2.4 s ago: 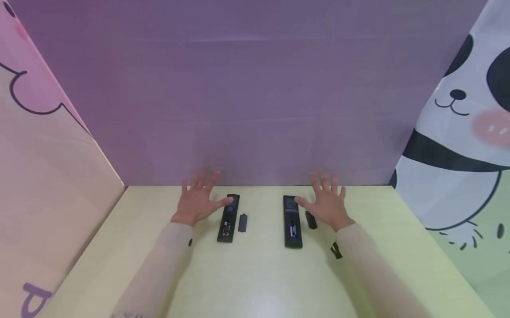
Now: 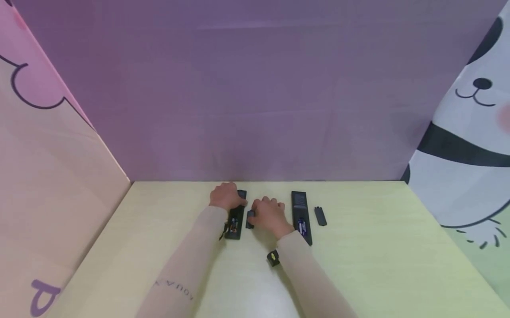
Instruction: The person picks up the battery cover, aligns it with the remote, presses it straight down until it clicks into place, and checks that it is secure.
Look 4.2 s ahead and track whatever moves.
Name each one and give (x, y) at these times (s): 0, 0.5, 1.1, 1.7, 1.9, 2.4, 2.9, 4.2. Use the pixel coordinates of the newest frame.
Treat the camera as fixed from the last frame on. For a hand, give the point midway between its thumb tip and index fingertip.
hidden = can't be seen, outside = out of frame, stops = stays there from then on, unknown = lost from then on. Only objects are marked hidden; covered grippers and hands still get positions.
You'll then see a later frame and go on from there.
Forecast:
slim black remote control: (237, 215) (237, 214) (236, 214) (235, 213) (235, 212) (237, 211) (242, 208) (241, 201)
narrow black battery cover: (249, 219) (250, 221) (249, 224) (250, 225) (249, 227) (260, 223) (266, 210) (255, 206)
left hand: (243, 200) (243, 200) (239, 202) (235, 199) (234, 199) (238, 198) (241, 195) (239, 189)
right hand: (252, 215) (253, 217) (252, 217) (254, 214) (251, 216) (256, 213) (263, 201) (260, 199)

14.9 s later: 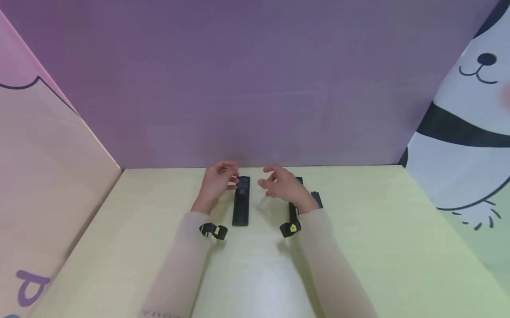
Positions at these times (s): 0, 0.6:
left hand: (239, 166) (257, 169)
right hand: (263, 176) (312, 176)

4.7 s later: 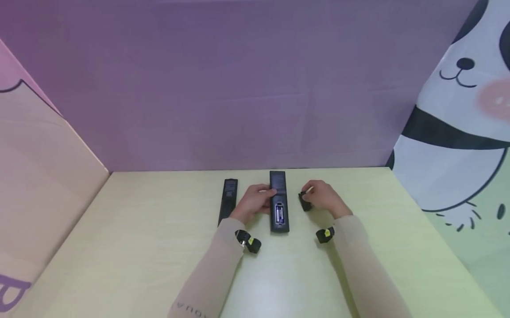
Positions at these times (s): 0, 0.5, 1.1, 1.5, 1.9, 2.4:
rounded black battery cover: (305, 201) (305, 197) (304, 195) (300, 193) (298, 192) (295, 193)

